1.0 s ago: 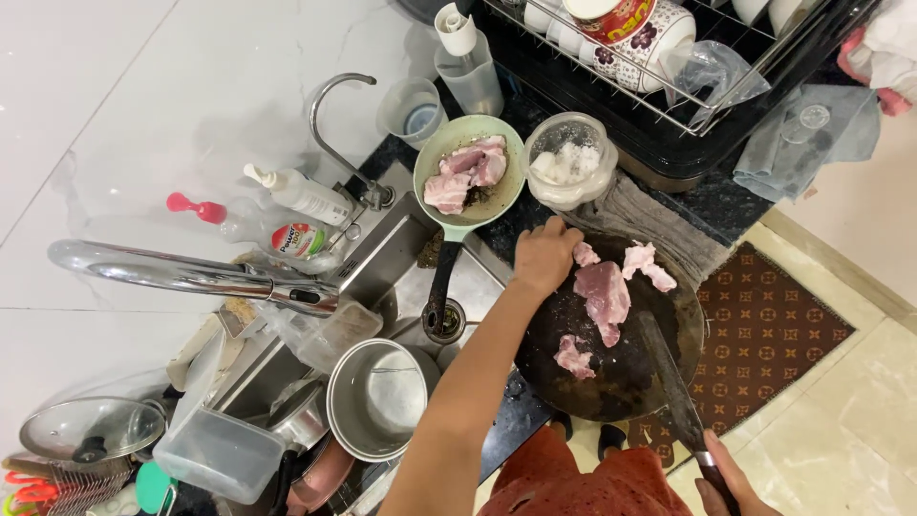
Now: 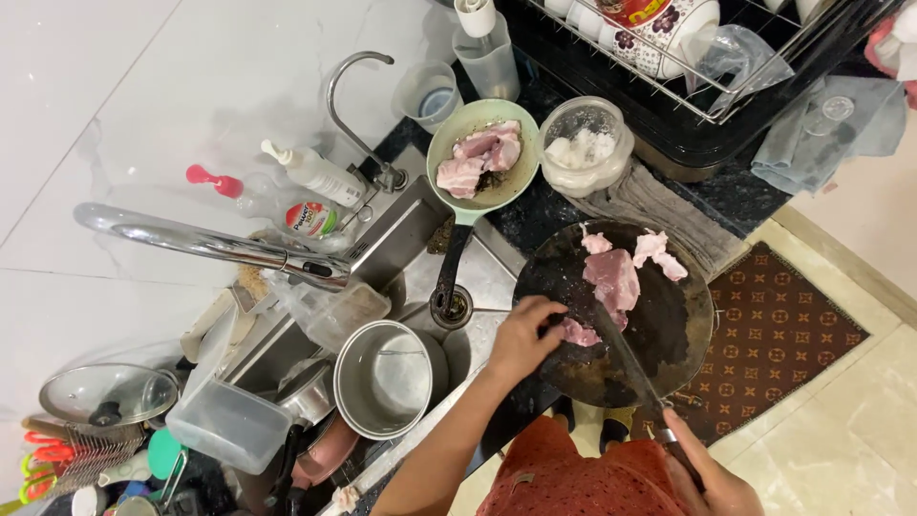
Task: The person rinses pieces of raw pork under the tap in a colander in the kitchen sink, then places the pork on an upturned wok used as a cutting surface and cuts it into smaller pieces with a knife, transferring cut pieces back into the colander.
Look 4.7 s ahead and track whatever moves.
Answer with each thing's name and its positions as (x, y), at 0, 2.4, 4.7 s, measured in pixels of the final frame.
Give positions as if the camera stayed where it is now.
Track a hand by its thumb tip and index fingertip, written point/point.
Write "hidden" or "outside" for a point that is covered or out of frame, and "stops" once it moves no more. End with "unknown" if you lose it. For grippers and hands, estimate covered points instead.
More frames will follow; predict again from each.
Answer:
kitchen knife: (638, 380) (594, 399) (608, 375)
large lean pork piece: (613, 282) (621, 274) (569, 258)
small lean pork piece: (577, 333) (567, 307) (608, 294)
left hand: (559, 330)/(560, 311) (594, 287)/(599, 287) (555, 262)/(556, 244)
right hand: (663, 461)/(671, 412) (636, 467)/(624, 415) (617, 489)/(628, 426)

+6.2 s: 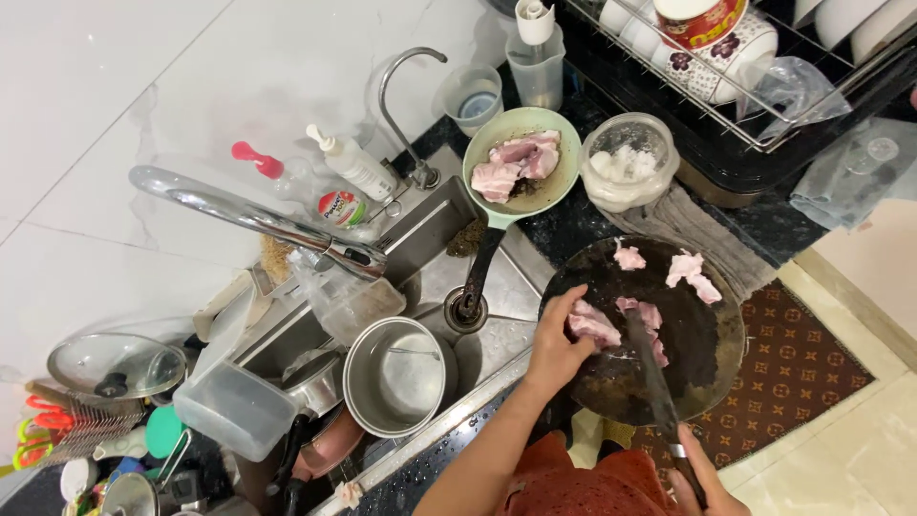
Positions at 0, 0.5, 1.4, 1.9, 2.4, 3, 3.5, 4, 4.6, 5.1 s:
kitchen knife: (658, 390) (661, 394) (639, 365) (627, 363) (624, 371) (589, 358) (600, 373) (625, 347) (664, 308) (672, 328)
large lean pork piece: (593, 325) (593, 341) (589, 315) (585, 322) (585, 327) (557, 318) (555, 327) (555, 327) (569, 321) (580, 316)
thin strip of pork fat: hidden hidden hidden hidden hidden hidden (526, 361) (570, 309) (623, 247) (614, 247)
left hand: (590, 338)/(581, 287) (595, 364)/(590, 319) (570, 321)/(562, 310) (562, 341)/(563, 332) (572, 344)/(568, 339) (556, 349)/(552, 348) (519, 358)/(517, 356) (630, 267)/(632, 254) (606, 302)/(619, 266) (562, 332)/(578, 309)
right hand: (671, 471)/(684, 432) (675, 477)/(687, 433) (659, 434)/(666, 393) (660, 441)/(662, 395) (672, 447)/(661, 396) (646, 413)/(618, 367) (680, 442)/(652, 394) unknown

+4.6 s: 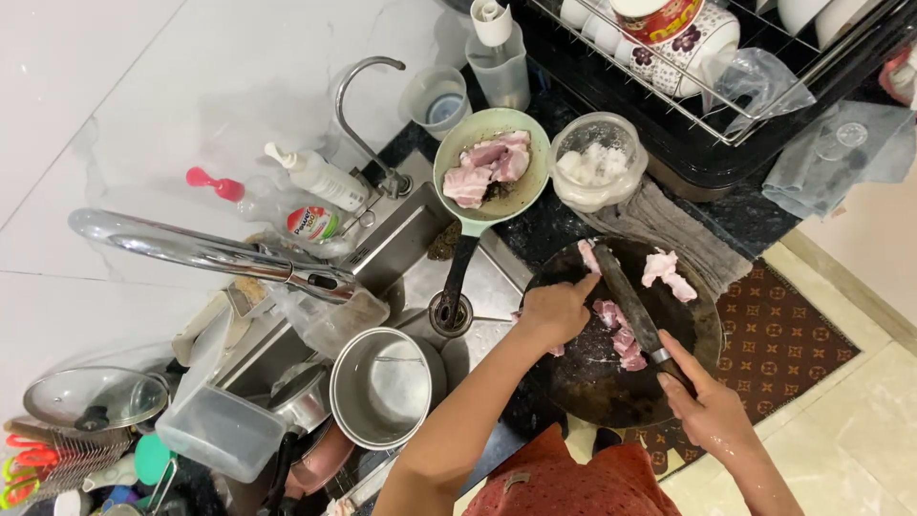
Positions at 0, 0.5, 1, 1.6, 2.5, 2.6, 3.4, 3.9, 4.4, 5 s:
kitchen knife: (633, 312) (642, 332) (602, 359) (603, 368) (622, 377) (619, 375) (617, 400) (595, 394) (582, 369) (627, 392)
large lean pork piece: (542, 332) (553, 325) (548, 323) (552, 332) (557, 362) (559, 360) (557, 340) (563, 341) (558, 354) (541, 325)
left hand: (578, 310)/(588, 272) (537, 343)/(551, 318) (545, 306)/(538, 304) (550, 350)/(534, 329) (547, 367)/(541, 346) (545, 360)/(544, 350) (555, 360)/(548, 347) (548, 358)/(545, 346) (551, 361)/(551, 349) (532, 337)/(532, 318)
right hand: (661, 379)/(670, 336) (671, 407)/(681, 362) (633, 428)/(637, 381) (628, 435)/(631, 389) (650, 458)/(656, 408) (650, 459)/(655, 408) (636, 464)/(635, 410) (638, 465)/(615, 409) (622, 447)/(604, 398) (660, 474)/(662, 422)

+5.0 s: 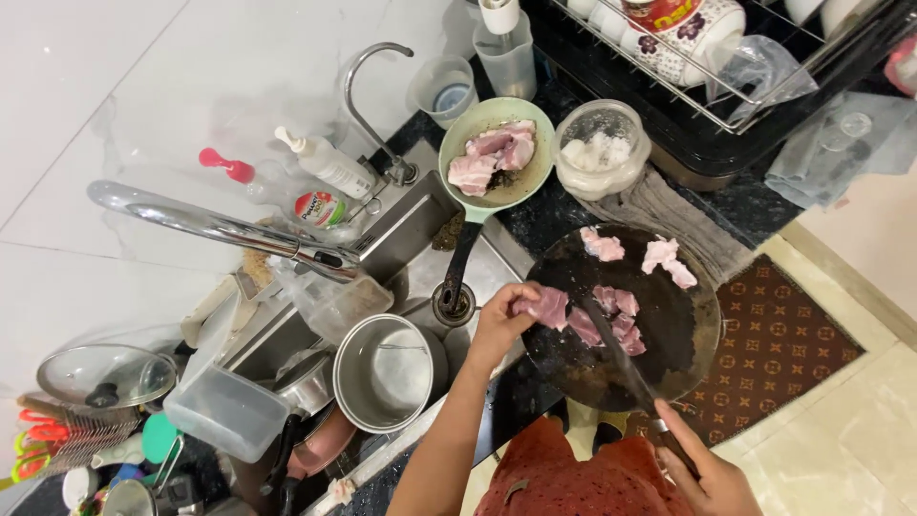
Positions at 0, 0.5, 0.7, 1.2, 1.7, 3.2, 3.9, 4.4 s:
kitchen knife: (628, 373) (648, 374) (639, 372) (607, 394) (611, 404) (607, 395) (636, 357) (626, 343)
large lean pork piece: (543, 305) (562, 278) (562, 278) (562, 278) (562, 278) (562, 278) (557, 275) (545, 280)
lean pork strip: (585, 327) (587, 325) (576, 334) (561, 337) (562, 338) (568, 334) (571, 327) (593, 317)
left hand: (534, 317)/(535, 298) (570, 325)/(584, 316) (566, 338)/(563, 322) (556, 348)/(547, 339) (557, 348)/(548, 337) (556, 353)/(551, 344) (535, 287)/(542, 274) (536, 294)/(542, 268)
right hand: (659, 452)/(662, 402) (673, 464)/(683, 415) (661, 459)/(672, 412) (644, 469)/(629, 415) (654, 483)/(634, 429) (632, 456)/(619, 400) (670, 437)/(670, 395) (671, 407)/(666, 376)

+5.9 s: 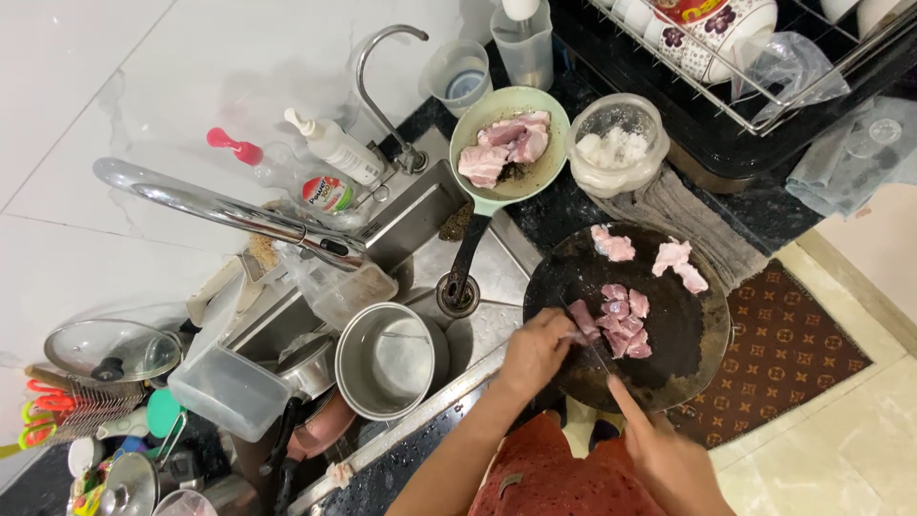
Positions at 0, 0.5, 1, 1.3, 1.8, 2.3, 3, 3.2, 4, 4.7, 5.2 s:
kitchen knife: (599, 361) (598, 350) (617, 384) (615, 382) (611, 379) (588, 358) (591, 381) (620, 375) (603, 374) (592, 354) (600, 368)
large lean pork piece: (577, 324) (574, 334) (583, 282) (586, 275) (586, 275) (586, 275) (600, 286) (585, 287) (565, 316) stops
lean pork strip: hidden (591, 325) (591, 325) (586, 332) (576, 337) (574, 331) (592, 326) hidden hidden hidden hidden
left hand: (567, 335)/(564, 330) (573, 335)/(574, 323) (562, 280)/(559, 262) (573, 339)/(586, 320) (572, 345)/(565, 327) (569, 345)/(562, 329) (581, 286)/(610, 263) (570, 294)/(574, 281) (557, 325)/(555, 316) (551, 322)/(547, 317) (555, 330)/(546, 324)
right hand: (627, 425)/(618, 372) (625, 409)/(612, 366) (671, 467)/(651, 424) unknown

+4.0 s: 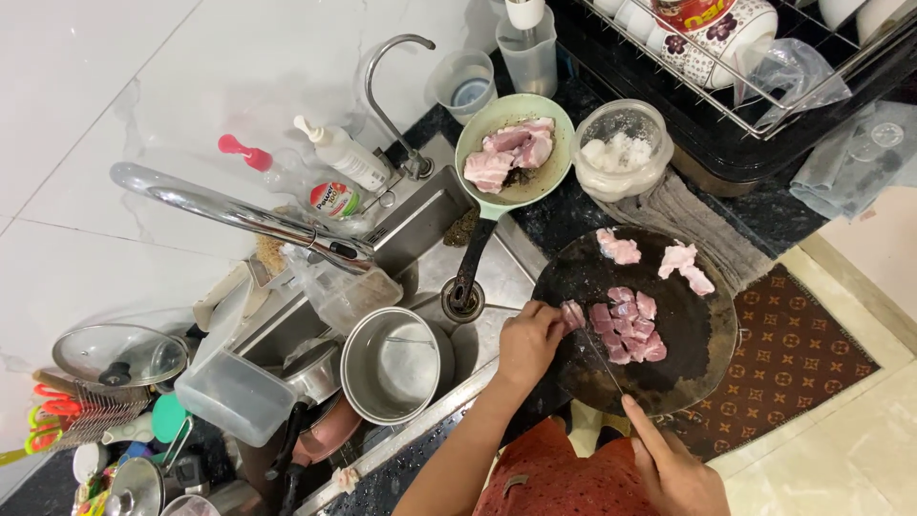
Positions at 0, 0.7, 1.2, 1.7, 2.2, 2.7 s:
kitchen knife: (609, 373) (598, 353) (606, 367) (605, 365) (606, 373) (572, 344)
large lean pork piece: (570, 315) (562, 318) (565, 317) (551, 328) stops
left hand: (562, 325)/(560, 315) (556, 321)/(551, 316) (560, 330)/(551, 324) (552, 332)/(548, 320) (551, 332)/(545, 325) (546, 332)/(548, 330)
right hand: (634, 445)/(631, 393) (632, 421)/(619, 373) (646, 445)/(633, 393) (648, 430)/(639, 383) (642, 449)/(634, 394) (613, 405)/(597, 360)

